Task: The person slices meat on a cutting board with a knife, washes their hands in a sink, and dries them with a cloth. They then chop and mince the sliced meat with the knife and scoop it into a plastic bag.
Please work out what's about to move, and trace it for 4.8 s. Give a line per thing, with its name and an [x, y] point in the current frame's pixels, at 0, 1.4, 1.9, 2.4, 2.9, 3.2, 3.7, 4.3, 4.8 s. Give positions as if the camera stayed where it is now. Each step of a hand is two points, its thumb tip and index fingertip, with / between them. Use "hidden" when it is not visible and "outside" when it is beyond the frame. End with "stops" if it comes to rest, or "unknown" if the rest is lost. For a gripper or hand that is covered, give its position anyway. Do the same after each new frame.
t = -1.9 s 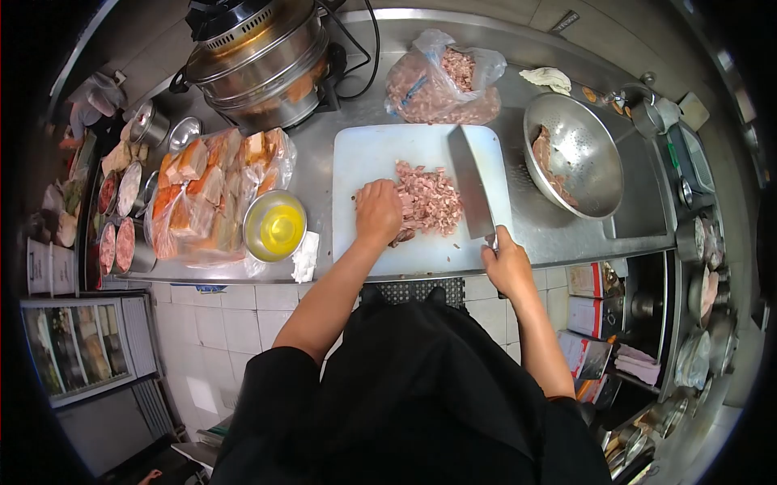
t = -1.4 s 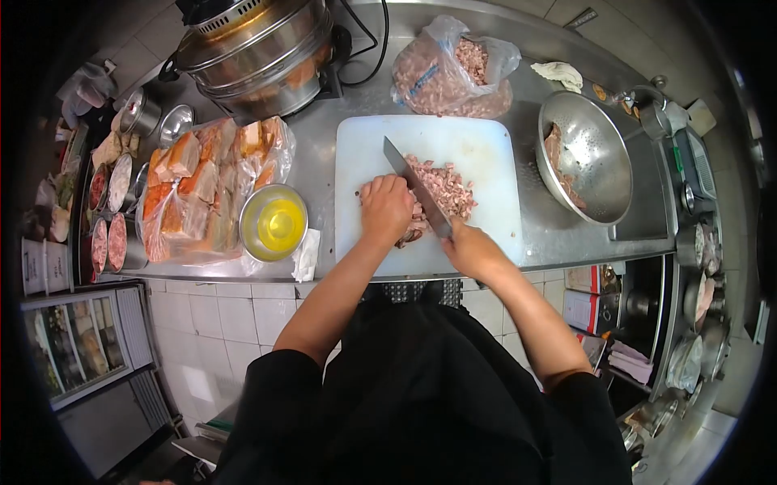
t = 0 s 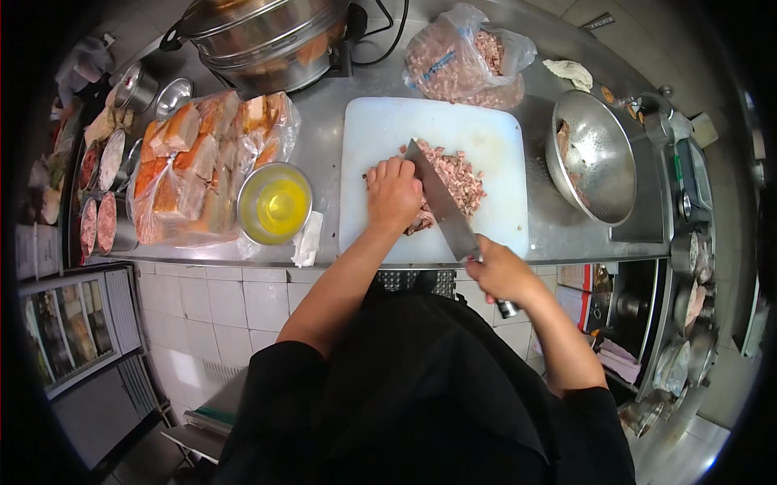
steel cleaver knife: [446, 209] [423, 189] [431, 200] [416, 168] [419, 190] [404, 165] [399, 166] [404, 184] [425, 214]
left hand: [412, 179]/[410, 171] [406, 177]/[405, 168] [406, 178]/[403, 169] [396, 176]/[394, 169] [397, 178]/[394, 171] [392, 177]/[389, 171] [392, 182]/[389, 176] stops
right hand: [470, 261]/[471, 251] [440, 238]/[443, 231] [446, 250]/[446, 243] [428, 216]/[433, 205] [448, 237]/[455, 223] [436, 208]/[439, 193] [428, 212]/[432, 202] [428, 235]/[430, 225] [450, 264]/[452, 253]

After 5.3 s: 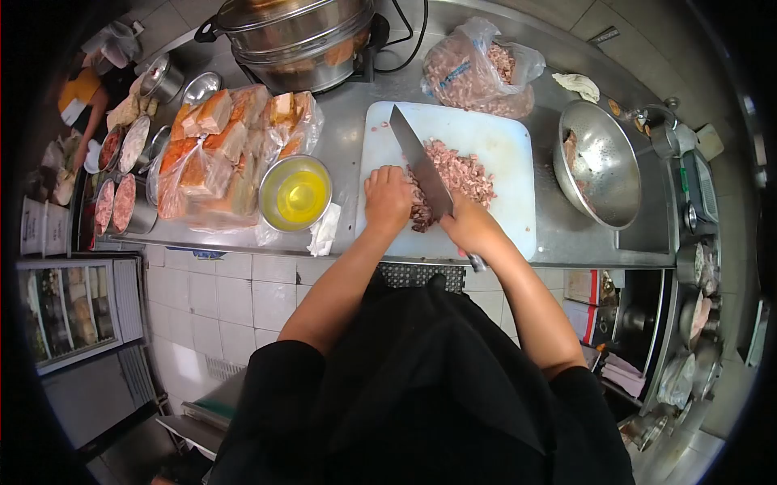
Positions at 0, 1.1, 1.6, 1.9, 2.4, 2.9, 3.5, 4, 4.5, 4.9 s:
steel cleaver knife: [424, 170] [411, 184] [421, 209] [402, 183] [414, 211] [403, 194] [391, 190] [503, 180] [490, 197] [529, 214]
left hand: [404, 181]/[402, 175] [404, 186]/[401, 180] [397, 194]/[393, 187] [398, 196]/[395, 189] [394, 198]/[391, 191] [390, 201]/[388, 195] [389, 205]/[386, 200] [433, 222]/[398, 168] [468, 179]/[444, 151] [488, 222]/[485, 178]
right hand: [445, 213]/[447, 207] [432, 233]/[436, 225] [452, 256]/[456, 245] [423, 226]/[429, 221] [440, 258]/[445, 251] [432, 237]/[435, 228] [419, 232]/[422, 228] [514, 227]/[516, 214] [498, 239]/[501, 230] [534, 252]/[530, 246]

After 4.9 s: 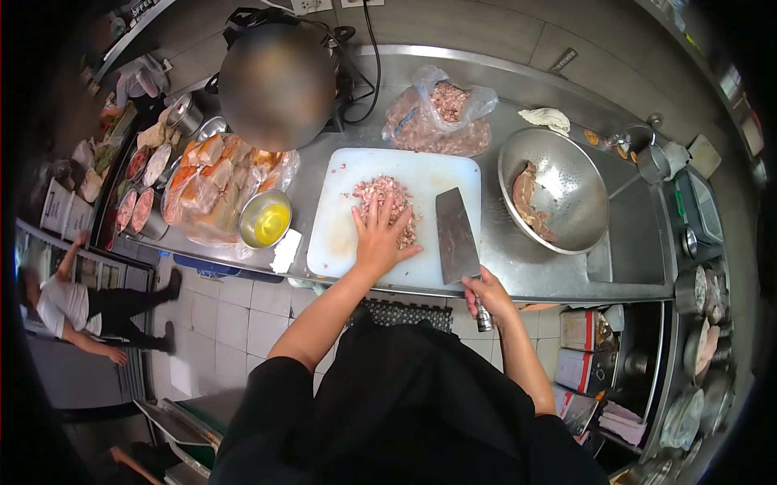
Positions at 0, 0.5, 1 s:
steel cleaver knife: [458, 239] [398, 267] [437, 201]
pile of chopped pink meat: [385, 209] [377, 200] [430, 147]
left hand: [420, 249]/[411, 207] [395, 224]/[391, 205] [443, 161]/[440, 136]
right hand: [463, 276]/[462, 272] [400, 289]/[403, 285] [436, 235]/[439, 230]

